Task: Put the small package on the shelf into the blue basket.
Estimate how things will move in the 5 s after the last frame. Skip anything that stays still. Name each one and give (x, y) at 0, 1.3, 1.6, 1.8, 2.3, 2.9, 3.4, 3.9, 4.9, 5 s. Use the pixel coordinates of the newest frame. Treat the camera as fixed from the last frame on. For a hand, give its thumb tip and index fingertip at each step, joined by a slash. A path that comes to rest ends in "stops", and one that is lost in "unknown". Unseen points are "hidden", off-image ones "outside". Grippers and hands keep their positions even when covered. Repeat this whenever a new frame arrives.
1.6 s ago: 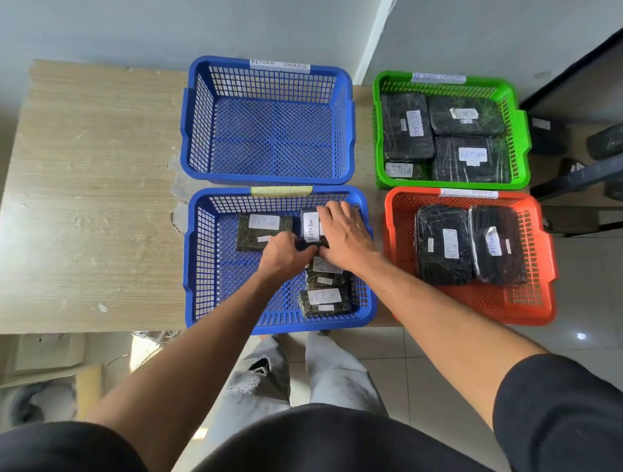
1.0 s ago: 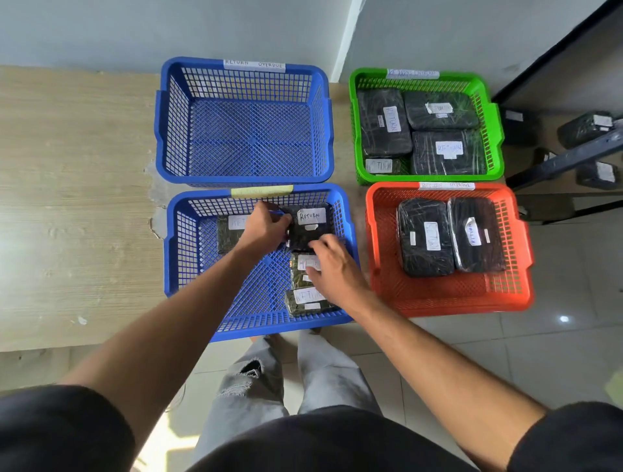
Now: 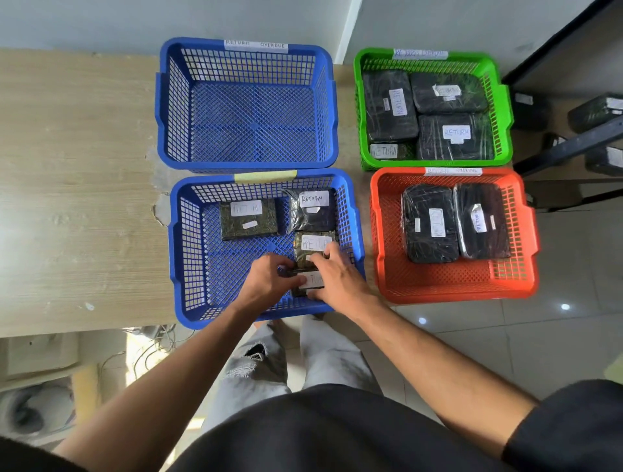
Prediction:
flat black package with large white label: hidden (610, 160) (610, 160) (610, 160) (610, 160) (610, 160) (608, 160) outside outside outside
left hand: (303, 279)/(294, 270) (559, 255)/(566, 183) outside outside outside outside (607, 157)/(590, 150) outside outside outside
right hand: (313, 294)/(314, 259) (599, 253)/outside outside outside outside outside outside/(618, 168) outside outside outside

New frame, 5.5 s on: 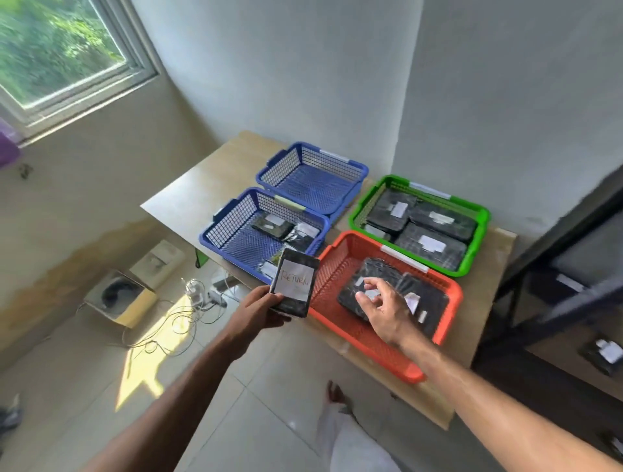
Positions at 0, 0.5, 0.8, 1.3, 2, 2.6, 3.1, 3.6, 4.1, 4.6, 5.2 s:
flat black package with large white label: (294, 282) (245, 234) (253, 242) (256, 247) stops
left hand: (279, 299)/(285, 294) (233, 242)/(234, 245) (235, 250)/(235, 251) (247, 258)/(251, 250) (250, 242)/(253, 234) (263, 235)/(264, 225) (273, 242)/(288, 218) (445, 374)/(482, 324) outside outside outside
right hand: (356, 295)/(362, 287) (295, 248)/(315, 236) (296, 266)/(317, 238) (296, 268)/(316, 239) (297, 273)/(317, 240) (297, 271)/(318, 240) (299, 245)/(323, 236) (477, 387)/(535, 392) outside outside outside

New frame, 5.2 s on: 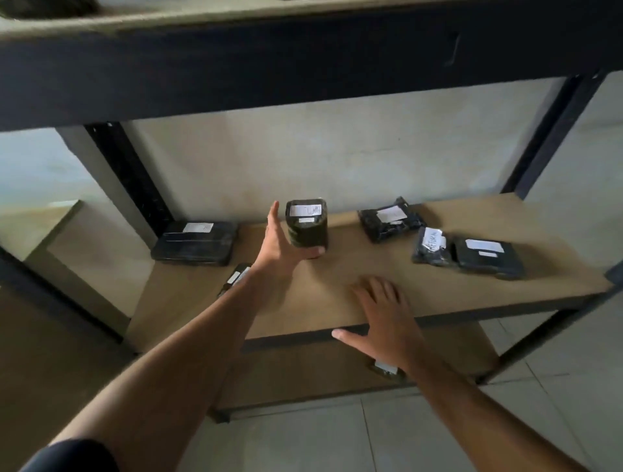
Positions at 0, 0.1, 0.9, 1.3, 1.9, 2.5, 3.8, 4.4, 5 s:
tall olive cylindrical package: (307, 225) (307, 227) (73, 369) hidden hidden hidden hidden hidden hidden
left hand: (320, 255)/(276, 210) (325, 250)/(291, 211) outside/(36, 279) unknown
right hand: (336, 330)/(352, 286) (335, 330)/(351, 287) outside/(270, 329) unknown

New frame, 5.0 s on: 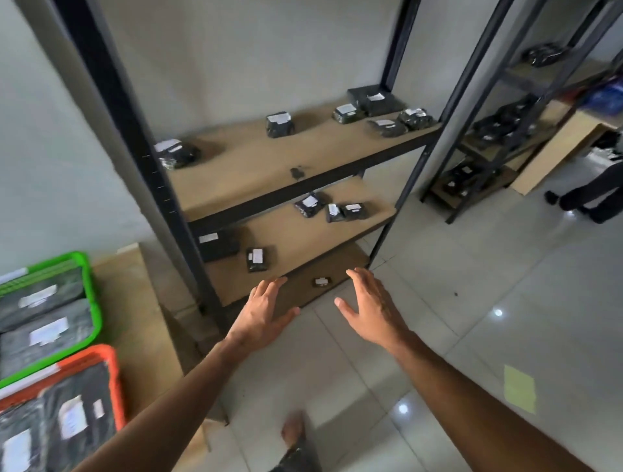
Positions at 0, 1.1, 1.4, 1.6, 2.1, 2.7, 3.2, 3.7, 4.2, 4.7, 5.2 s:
small black packet with RETURN label: (334, 212) (334, 212) (333, 213) (339, 212) (362, 232) (215, 414) outside outside outside outside outside
left hand: (297, 309)/(281, 278) (335, 244)/(317, 235) (333, 245)/(316, 236) (334, 245)/(316, 236) (350, 256)/(330, 252) outside outside outside outside outside outside
right hand: (338, 298)/(351, 271) (336, 219)/(337, 200) (333, 223)/(336, 208) (339, 223)/(340, 205) (365, 235)/(358, 220) (218, 430)/(203, 388) outside outside outside outside outside

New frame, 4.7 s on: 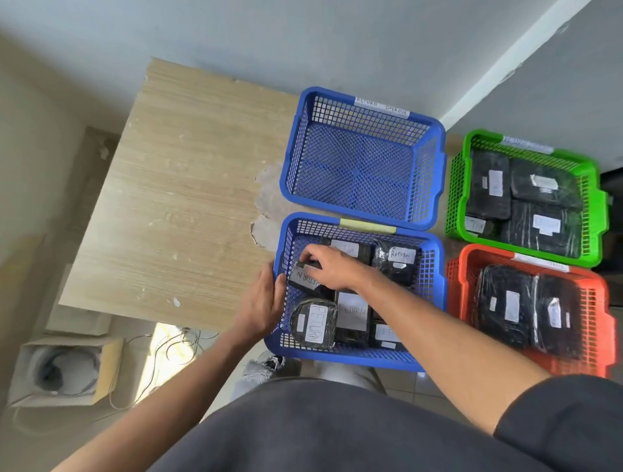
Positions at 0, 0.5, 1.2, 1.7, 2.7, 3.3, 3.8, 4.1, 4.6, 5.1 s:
small black packet with RETURN label: (308, 277) (304, 248) stops
left hand: (285, 274)/(286, 266) (282, 275)/(283, 272) (285, 275)/(277, 256) (471, 311)/(468, 264) outside outside/(616, 252) outside/(622, 249) outside outside outside
right hand: (303, 273)/(301, 260) (307, 245)/(316, 239) (332, 242)/(335, 250) (507, 303)/(520, 283) outside outside outside outside outside outside

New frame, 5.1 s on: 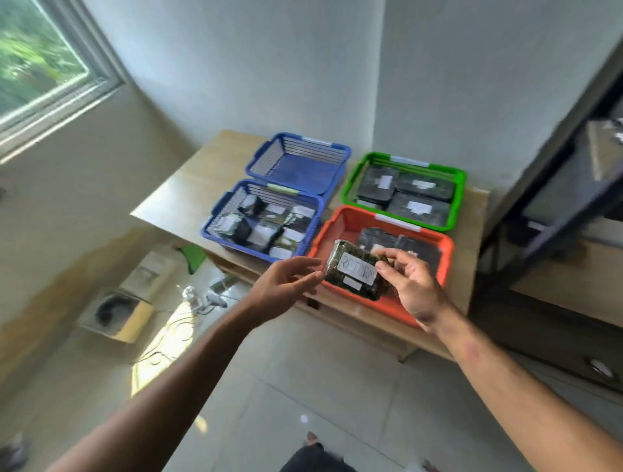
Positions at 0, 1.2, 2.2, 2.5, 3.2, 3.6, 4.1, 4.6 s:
small olive packet in shiny wrap: (354, 270) (241, 205) (241, 215) (241, 213) (267, 160) (268, 177) stops
left hand: (322, 276)/(324, 265) (231, 203)/(246, 195) (247, 200)/(257, 198) (248, 201)/(258, 197) (251, 159)/(254, 159) (250, 163)/(251, 167) (254, 170)/(259, 161) (334, 220)/(355, 208)
right hand: (376, 265)/(369, 256) (249, 210)/(248, 202) (246, 216)/(251, 211) (245, 213)/(249, 210) (275, 158)/(275, 156) (269, 178)/(277, 174) (272, 170)/(281, 166) (373, 231)/(389, 226)

